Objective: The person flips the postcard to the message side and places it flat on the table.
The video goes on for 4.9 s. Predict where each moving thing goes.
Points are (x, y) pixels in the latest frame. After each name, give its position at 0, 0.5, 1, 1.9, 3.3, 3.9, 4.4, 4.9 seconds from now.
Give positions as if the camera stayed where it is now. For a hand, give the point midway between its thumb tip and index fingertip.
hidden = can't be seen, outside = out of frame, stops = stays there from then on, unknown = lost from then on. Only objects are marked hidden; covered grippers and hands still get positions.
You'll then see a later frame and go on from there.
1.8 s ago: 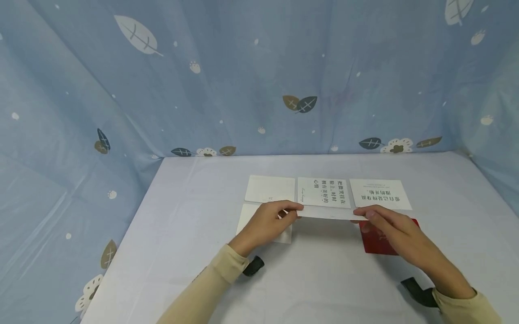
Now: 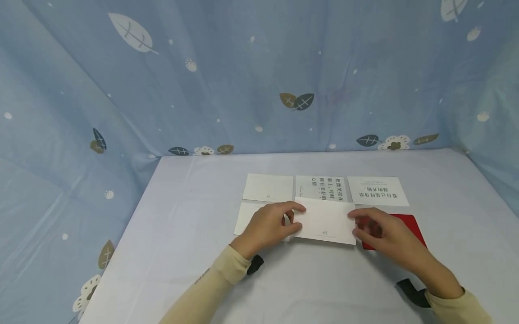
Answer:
right hand: (352, 230) (351, 234) (350, 234) (350, 235) (350, 236) (348, 240) (351, 236) (353, 222)

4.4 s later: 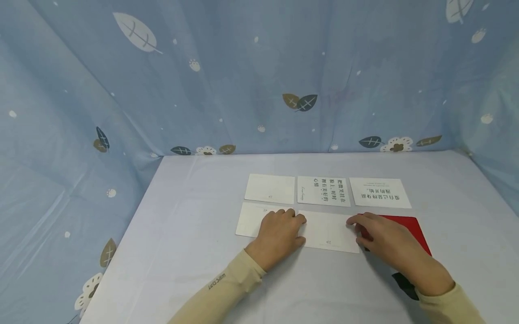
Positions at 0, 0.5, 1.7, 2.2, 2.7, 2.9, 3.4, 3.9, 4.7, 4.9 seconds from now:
left hand: (301, 231) (298, 216) (295, 186) (303, 188) (303, 188) (303, 187) (302, 183) (300, 191) (304, 187) (305, 185)
right hand: (353, 238) (356, 223) (350, 189) (343, 191) (341, 191) (341, 190) (349, 182) (350, 194) (353, 199) (355, 195)

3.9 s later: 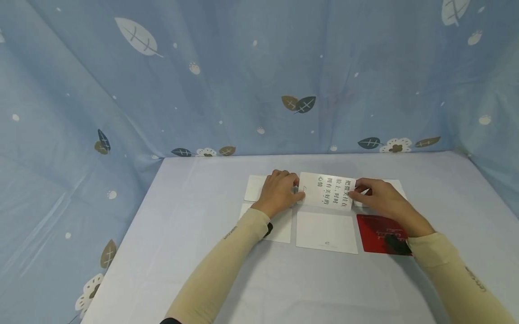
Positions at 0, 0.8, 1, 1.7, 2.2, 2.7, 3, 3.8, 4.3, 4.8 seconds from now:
left hand: (299, 192) (303, 188) (304, 186) (303, 183) (304, 188) (303, 190) (303, 193) (304, 195) (304, 194) (314, 192)
right hand: (349, 195) (352, 199) (354, 196) (357, 184) (351, 189) (349, 193) (347, 199) (346, 200) (348, 199) (362, 192)

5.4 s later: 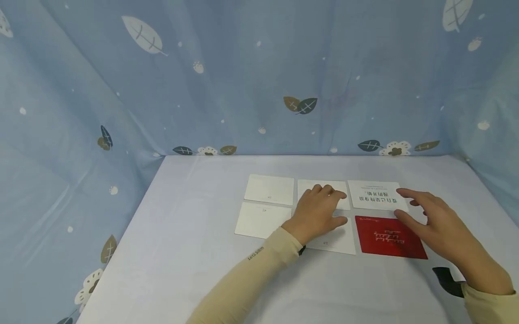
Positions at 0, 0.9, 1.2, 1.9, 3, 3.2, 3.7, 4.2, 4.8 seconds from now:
left hand: (345, 209) (363, 230) (369, 231) (368, 233) (371, 232) (372, 231) (369, 231) (365, 229) (369, 235)
right hand: (398, 208) (408, 228) (410, 234) (407, 238) (411, 238) (415, 237) (421, 233) (427, 234) (428, 238)

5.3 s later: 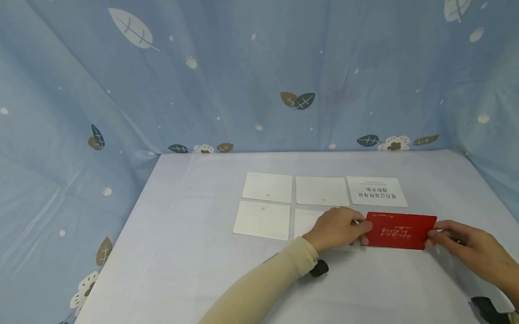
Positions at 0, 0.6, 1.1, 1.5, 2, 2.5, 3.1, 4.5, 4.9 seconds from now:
left hand: (372, 232) (377, 222) (370, 221) (367, 226) (366, 229) (366, 234) (365, 238) (349, 184) (357, 187)
right hand: (432, 234) (436, 229) (433, 228) (425, 231) (422, 237) (422, 241) (423, 243) (414, 189) (400, 186)

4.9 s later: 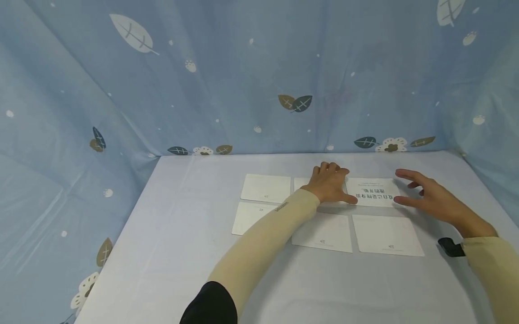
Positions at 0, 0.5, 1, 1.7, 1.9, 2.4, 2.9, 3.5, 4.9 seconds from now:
white postcard with two rows of text: (374, 193) (374, 193) (374, 193) (374, 191) (374, 191) (377, 189) (380, 190) (384, 191) (387, 180)
left hand: (354, 188) (354, 190) (351, 195) (352, 194) (352, 192) (352, 187) (356, 179) (359, 191) (365, 179)
right hand: (396, 187) (394, 188) (394, 192) (391, 191) (391, 191) (399, 184) (407, 189) (410, 192) (416, 184)

